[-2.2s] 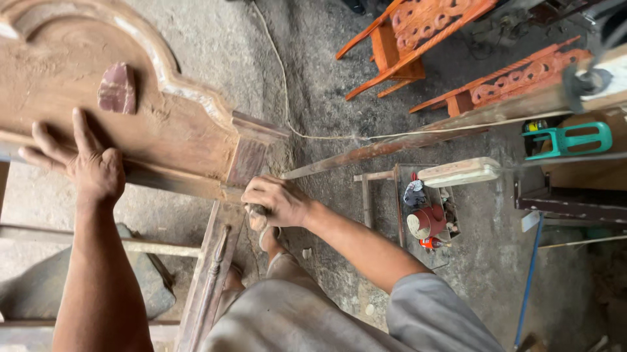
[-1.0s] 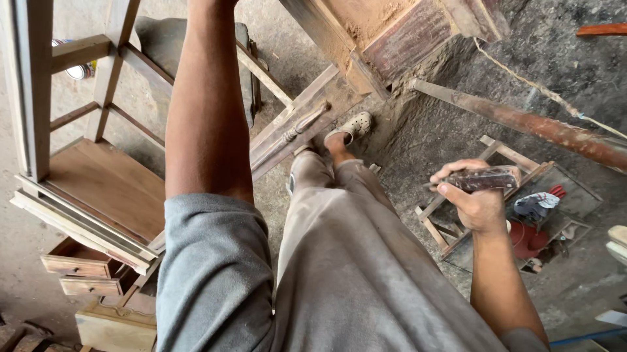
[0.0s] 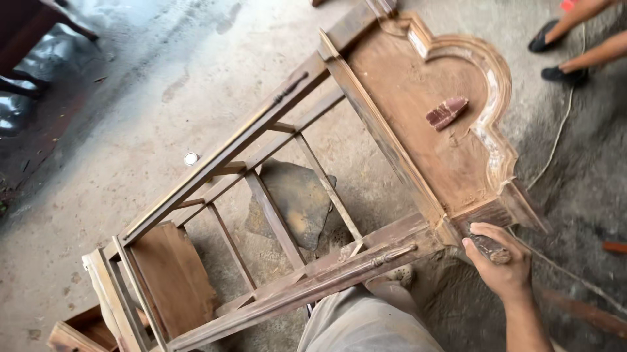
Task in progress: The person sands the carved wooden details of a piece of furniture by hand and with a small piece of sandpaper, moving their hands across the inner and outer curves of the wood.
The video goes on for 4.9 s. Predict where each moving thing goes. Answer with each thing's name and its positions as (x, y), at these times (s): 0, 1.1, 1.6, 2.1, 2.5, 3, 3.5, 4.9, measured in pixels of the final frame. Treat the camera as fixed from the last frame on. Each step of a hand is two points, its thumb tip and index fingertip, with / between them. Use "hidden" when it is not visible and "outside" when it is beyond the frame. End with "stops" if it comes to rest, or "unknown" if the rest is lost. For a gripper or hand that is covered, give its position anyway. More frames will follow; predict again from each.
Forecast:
wooden-handled scraper knife: (487, 245) (489, 253) (480, 249) (468, 246) (522, 240) (487, 259) (479, 257) (495, 260)
left hand: (320, 270)/(334, 273) outside (397, 315)/(431, 312) (408, 120)/(399, 93) (399, 120)/(401, 96) (400, 127)/(404, 105) (398, 134)/(402, 119) unknown
right hand: (467, 238)/(477, 225) (471, 242)/(485, 232) (467, 236)/(483, 225) (465, 244)/(473, 234) (500, 227)/(505, 227) (477, 246)/(487, 240) (488, 234)/(490, 235) (490, 242)/(498, 236)

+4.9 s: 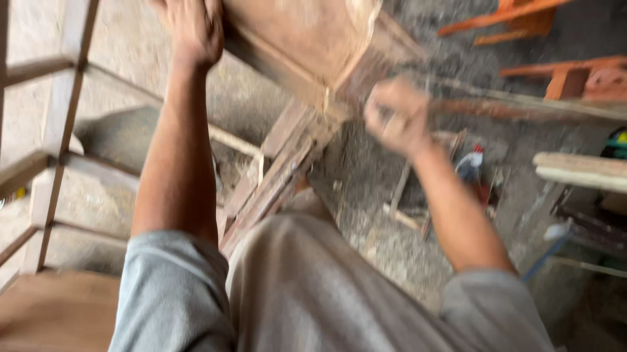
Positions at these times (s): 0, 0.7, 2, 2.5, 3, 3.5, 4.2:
wooden-handled scraper knife: (388, 120) (375, 118) (367, 108) (380, 76) (381, 84) (345, 122) (334, 155)
right hand: (377, 104)/(382, 94) (359, 105)/(362, 105) (358, 93)/(362, 83) (358, 79)/(360, 71) (354, 91)/(355, 81) (335, 117)/(342, 105) (359, 163)/(361, 150)

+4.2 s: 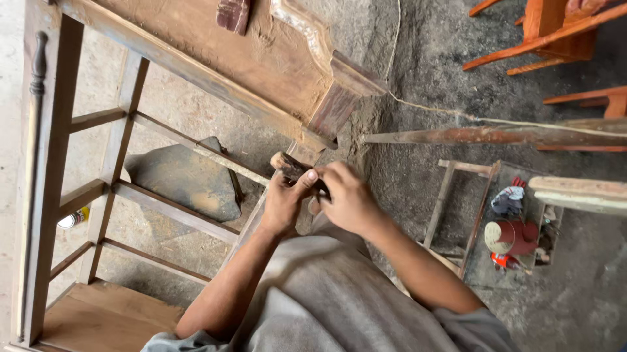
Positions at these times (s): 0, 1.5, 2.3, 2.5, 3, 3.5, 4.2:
wooden-handled scraper knife: (302, 176) (333, 124) (321, 113) (329, 119) (308, 135) (330, 117) (317, 144)
left hand: (316, 174)/(315, 171) (345, 112)/(342, 105) (336, 110)/(335, 97) (343, 105)/(345, 93) (328, 123)/(325, 118) (346, 98)/(344, 90) (331, 135)/(333, 120)
right hand: (327, 183)/(327, 171) (363, 37)/(354, 55) (358, 43)/(354, 60) (355, 42)/(353, 67) (361, 41)/(359, 67) (354, 45)/(355, 59) (359, 50)/(361, 34)

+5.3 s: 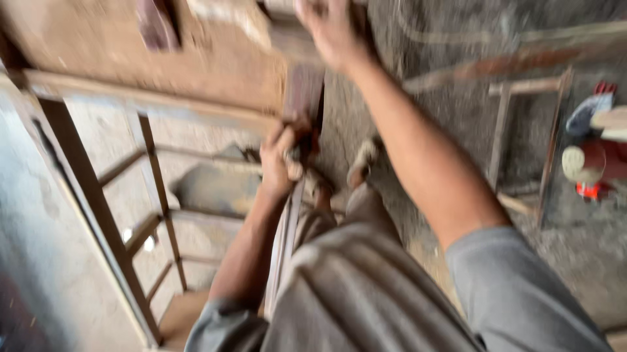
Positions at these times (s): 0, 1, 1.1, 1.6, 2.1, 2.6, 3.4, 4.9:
wooden-handled scraper knife: (296, 154) (267, 124) (277, 112) (298, 116) (295, 106) (303, 163) (287, 150) (273, 104)
left hand: (313, 157)/(303, 122) (287, 114)/(282, 100) (293, 105)/(283, 92) (310, 106)/(299, 93) (312, 84)/(302, 75) (314, 143)/(305, 133) (300, 129)/(288, 118) (284, 92)/(270, 84)
right hand: (296, 5)/outside outside/(304, 23) (286, 2)/(305, 25) outside outside/(302, 13) (289, 3)/(300, 16) outside (296, 12)/(301, 14)

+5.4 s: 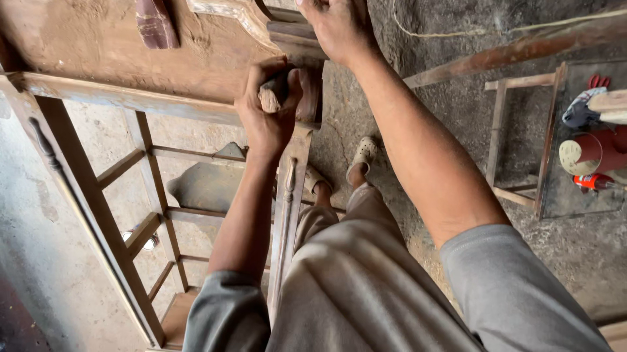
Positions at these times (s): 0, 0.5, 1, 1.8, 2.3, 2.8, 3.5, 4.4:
wooden-handled scraper knife: (274, 90) (276, 142) (280, 146) (304, 113) (311, 120) (306, 115) (297, 153) (317, 158)
left hand: (296, 79)/(283, 69) (293, 120)/(282, 113) (298, 125)/(286, 113) (319, 106)/(309, 93) (321, 110)/(315, 100) (320, 108)/(311, 99) (311, 127)/(305, 120) (331, 156)/(298, 119)
right hand: outside/(307, 2) outside outside outside/(307, 4) (298, 0)/outside (298, 3)/(309, 10) unknown

